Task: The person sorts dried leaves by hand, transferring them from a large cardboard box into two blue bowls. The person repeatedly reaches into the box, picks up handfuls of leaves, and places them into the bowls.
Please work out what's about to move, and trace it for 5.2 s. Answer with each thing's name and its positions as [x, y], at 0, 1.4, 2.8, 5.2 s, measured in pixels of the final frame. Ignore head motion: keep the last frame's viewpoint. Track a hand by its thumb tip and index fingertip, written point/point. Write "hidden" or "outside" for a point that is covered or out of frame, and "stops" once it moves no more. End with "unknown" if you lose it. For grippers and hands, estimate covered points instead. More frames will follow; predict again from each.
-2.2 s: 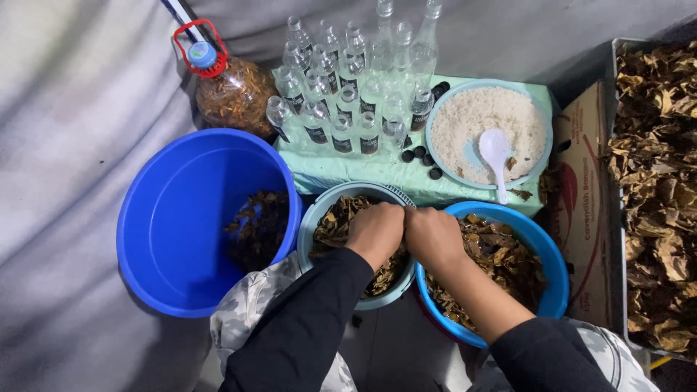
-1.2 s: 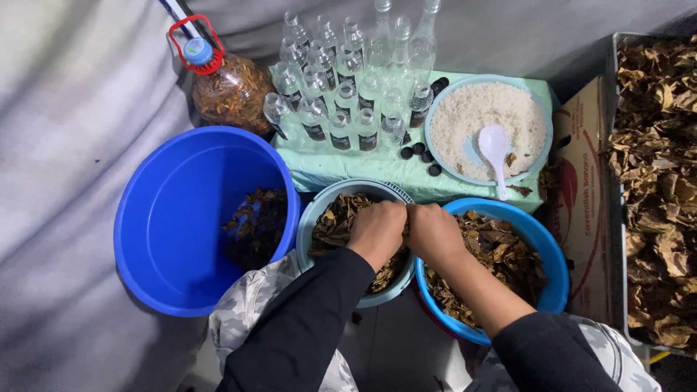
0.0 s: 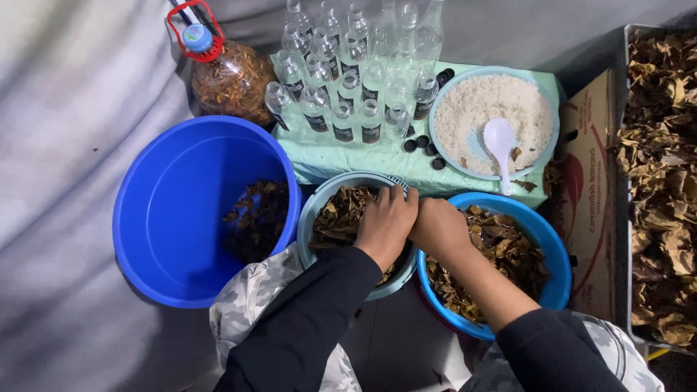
left hand: [397, 208]/[403, 194] [390, 208]/[388, 202] [395, 212]/[393, 224] [645, 136]/[692, 75]
right hand: [413, 215]/[424, 228] [404, 215]/[405, 202] [407, 214]/[420, 226] outside

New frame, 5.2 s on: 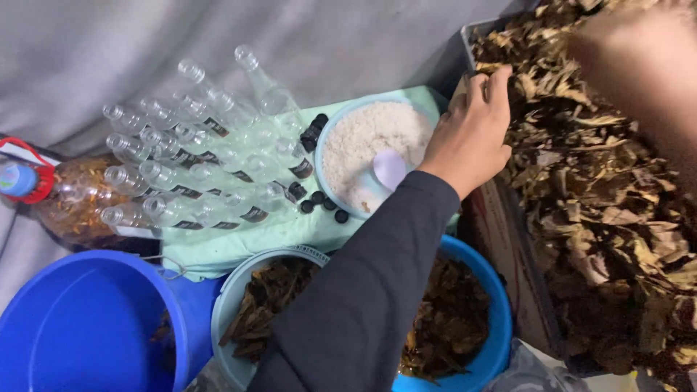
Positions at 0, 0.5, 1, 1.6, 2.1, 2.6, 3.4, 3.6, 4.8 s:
bunch of dried brown leaves: hidden [498, 132] [529, 102] [417, 286] [290, 353] [294, 328] [295, 336] hidden hidden
left hand: [494, 139]/[506, 70] [502, 133]/[473, 137] [529, 112]/[505, 121] [400, 298]/[395, 300] [278, 361]/[279, 302] [275, 334]/[278, 302] [270, 342]/[277, 324] [276, 333]/[280, 337] [280, 335]/[277, 360]

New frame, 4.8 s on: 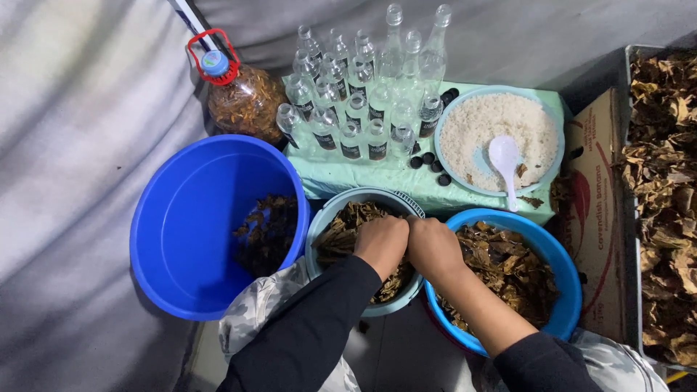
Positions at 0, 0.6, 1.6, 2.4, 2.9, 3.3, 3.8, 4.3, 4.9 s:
left hand: [395, 230]/[390, 246] [397, 226]/[397, 216] [401, 224]/[404, 213] [397, 225]/[400, 217] [390, 224]/[392, 210] [396, 223]/[392, 239] [392, 227]/[390, 232] stops
right hand: [414, 232]/[414, 230] [418, 228]/[418, 208] [418, 235]/[419, 234] [408, 230]/[421, 243] [415, 229]/[413, 217] [415, 231]/[414, 232] [411, 218]/[415, 212] [415, 230]/[415, 229] [421, 225]/[412, 210]

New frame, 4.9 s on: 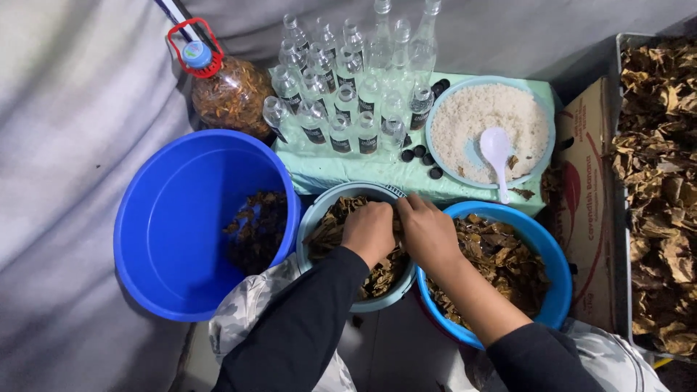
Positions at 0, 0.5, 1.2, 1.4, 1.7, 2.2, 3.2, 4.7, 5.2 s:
left hand: [383, 221]/[379, 227] [389, 214]/[384, 234] [377, 224]/[380, 203] [382, 225]/[383, 229] [383, 218]/[389, 211] [381, 219]/[384, 201] [377, 216]/[376, 210] [552, 165]/[561, 144] [571, 160]/[573, 146]
right hand: [412, 219]/[403, 204] [407, 224]/[410, 226] [404, 230]/[400, 211] [405, 230]/[406, 224] [405, 228]/[410, 235] [399, 211]/[405, 210] [399, 220]/[400, 214] [649, 78]/[645, 76] unknown

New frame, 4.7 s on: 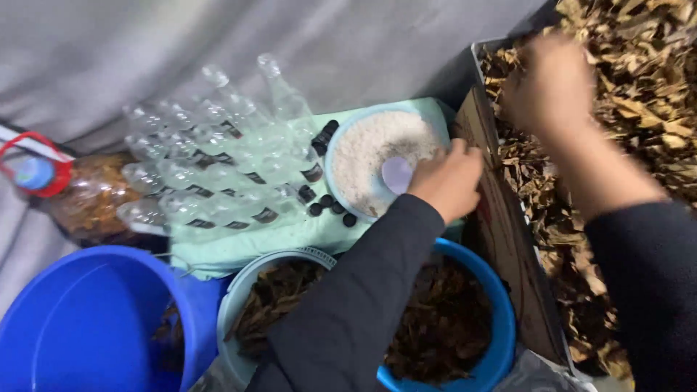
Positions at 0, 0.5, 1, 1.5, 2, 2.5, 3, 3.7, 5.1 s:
bunch of dried brown leaves: hidden hidden hidden [514, 142] [499, 145] [502, 150] [474, 168] [348, 298] [313, 283]
left hand: [461, 189]/[465, 162] [480, 176]/[480, 158] [535, 136]/[547, 85] [507, 147]/[493, 129] [492, 142]/[481, 160] [484, 155]/[483, 143] [454, 174]/[464, 163] [362, 324]/[332, 280] [290, 287]/[290, 254]

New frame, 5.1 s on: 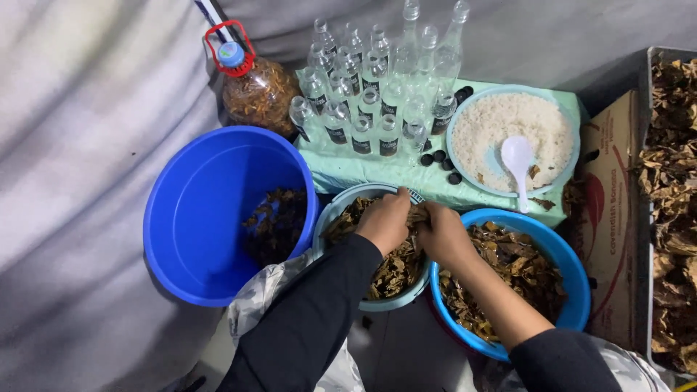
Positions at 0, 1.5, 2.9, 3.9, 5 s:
bunch of dried brown leaves: [417, 217] [431, 223] [423, 228] [422, 227] [428, 229]
left hand: [395, 214]/[402, 189] [410, 219]/[417, 201] [409, 215]/[405, 224] [405, 218]/[412, 193] [415, 215]/[414, 208]
right hand: [424, 224]/[417, 216] [426, 220]/[434, 233] [428, 230]/[432, 216] [427, 225]/[431, 209] [430, 219]/[437, 213]

